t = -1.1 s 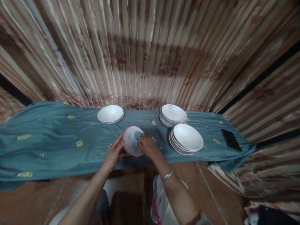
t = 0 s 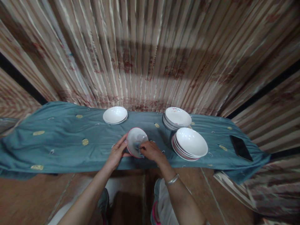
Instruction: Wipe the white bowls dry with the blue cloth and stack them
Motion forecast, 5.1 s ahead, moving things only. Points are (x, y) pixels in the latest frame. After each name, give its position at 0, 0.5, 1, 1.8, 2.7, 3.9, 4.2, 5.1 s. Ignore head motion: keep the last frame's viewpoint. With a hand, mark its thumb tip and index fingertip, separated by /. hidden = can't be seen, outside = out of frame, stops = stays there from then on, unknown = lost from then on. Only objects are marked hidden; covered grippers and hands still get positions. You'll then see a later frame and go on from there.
light blue cloth: (139, 148) (134, 135) (135, 147) (132, 132) (134, 152) (138, 156) (133, 151) (144, 139)
right hand: (142, 150)/(139, 152) (134, 141)/(132, 133) (138, 148)/(134, 151) (132, 138)/(129, 131) (134, 151)/(128, 152) (134, 153)/(128, 152) (131, 147)/(126, 142) (146, 144)/(142, 140)

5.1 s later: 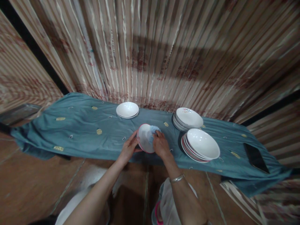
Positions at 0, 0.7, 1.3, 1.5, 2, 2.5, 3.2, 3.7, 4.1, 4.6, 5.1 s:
white bowl with pink rim and red flowers: (148, 139) (147, 138) (147, 139) (146, 138) (147, 138) (147, 137) (147, 138) (147, 137) (145, 136) (144, 135) (141, 135)
light blue cloth: (154, 134) (145, 148) (147, 136) (148, 137) (147, 152) (145, 147) (147, 135) (143, 145) (146, 146) (149, 144) (152, 132)
left hand: (140, 138)/(138, 130) (141, 138)/(139, 131) (140, 138)/(139, 131) (139, 137)/(138, 131) (139, 137)/(138, 130) (138, 136)/(138, 131) (140, 138)/(138, 131) (138, 137)/(138, 131) (136, 136)/(132, 129) (143, 147)/(145, 143) (142, 143)/(145, 143)
right hand: (155, 139)/(151, 136) (146, 148)/(140, 149) (148, 141)/(143, 134) (150, 142)/(145, 139) (145, 149)/(140, 147) (141, 142)/(137, 141) (146, 142)/(144, 135) (141, 150)/(140, 149) (142, 149)/(140, 148) (144, 147)/(144, 144) (146, 142)/(148, 132)

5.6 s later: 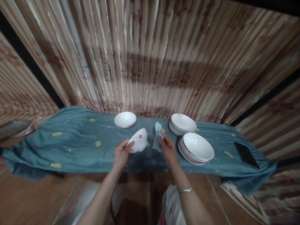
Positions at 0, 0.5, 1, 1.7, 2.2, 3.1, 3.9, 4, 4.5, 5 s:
white bowl with pink rim and red flowers: (138, 141) (137, 143) (135, 143) (137, 143) (137, 143) (130, 143) (134, 141) (134, 141) (135, 141) (132, 141)
light blue cloth: (158, 137) (134, 138) (140, 138) (136, 139) (143, 140) (140, 148) (131, 147) (131, 146) (140, 139) (140, 145)
left hand: (136, 143)/(135, 141) (133, 144)/(133, 142) (130, 141)/(132, 141) (132, 142)/(135, 141) (133, 142)/(136, 142) (120, 140)/(127, 137) (125, 139)/(129, 139) (126, 139)/(130, 140) (129, 139)/(133, 140) (124, 139)/(130, 135)
right hand: (158, 138)/(156, 132) (137, 147)/(132, 137) (142, 137)/(140, 130) (139, 145)/(137, 134) (144, 139)/(142, 130) (131, 158)/(141, 144) (125, 164)/(130, 147) (128, 160)/(131, 145) (141, 144)/(143, 134) (140, 148)/(142, 138)

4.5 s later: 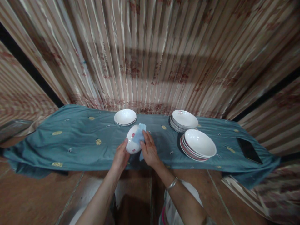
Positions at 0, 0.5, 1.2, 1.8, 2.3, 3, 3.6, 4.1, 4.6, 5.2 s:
white bowl with pink rim and red flowers: (135, 139) (132, 139) (133, 139) (132, 139) (135, 139) (141, 142) (140, 141) (134, 140) stops
light blue cloth: (140, 137) (141, 143) (140, 140) (138, 144) (135, 145) (142, 135) (144, 142) (145, 147) (137, 148) (130, 135)
left hand: (129, 138)/(133, 137) (124, 137)/(130, 133) (126, 137)/(131, 135) (123, 136)/(129, 133) (127, 137)/(132, 137) (137, 142)/(139, 143) (134, 141)/(136, 142) (124, 139)/(130, 135) (121, 138)/(127, 134) (128, 142)/(130, 135)
right hand: (142, 142)/(143, 132) (141, 145)/(143, 136) (138, 147)/(143, 135) (138, 154)/(139, 141) (133, 159)/(138, 141) (143, 141)/(142, 129) unknown

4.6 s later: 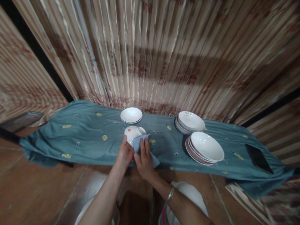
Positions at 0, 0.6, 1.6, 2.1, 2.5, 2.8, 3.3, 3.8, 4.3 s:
white bowl with pink rim and red flowers: (135, 137) (138, 137) (134, 137) (139, 137) (145, 140) (146, 143) (141, 148) (139, 147) (137, 147)
light blue cloth: (142, 146) (136, 133) (141, 144) (149, 144) (155, 146) (158, 146) (152, 152) (150, 153) (146, 143)
left hand: (127, 135)/(133, 132) (134, 139)/(136, 133) (129, 135)/(134, 132) (132, 136)/(136, 132) (137, 137)/(141, 134) (138, 138)/(143, 136) (134, 137)/(137, 136) unknown
right hand: (135, 153)/(142, 140) (132, 146)/(131, 133) (138, 158)/(142, 142) (152, 142)/(152, 134) (162, 135)/(156, 130) (162, 133)/(153, 129) (153, 137)/(147, 133) (152, 140)/(148, 135) (143, 150)/(144, 138)

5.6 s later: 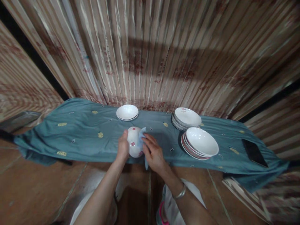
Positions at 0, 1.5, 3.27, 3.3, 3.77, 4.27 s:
white bowl with pink rim and red flowers: (135, 142) (139, 143) (143, 136) (143, 136) (147, 135) (149, 136)
light blue cloth: (142, 142) (139, 142) hidden hidden (161, 158) (158, 159)
left hand: (128, 129)/(133, 134) (135, 132)/(137, 140) (146, 136)/(147, 140) (146, 136)/(147, 140) (151, 145)/(151, 148) (148, 145)/(147, 135)

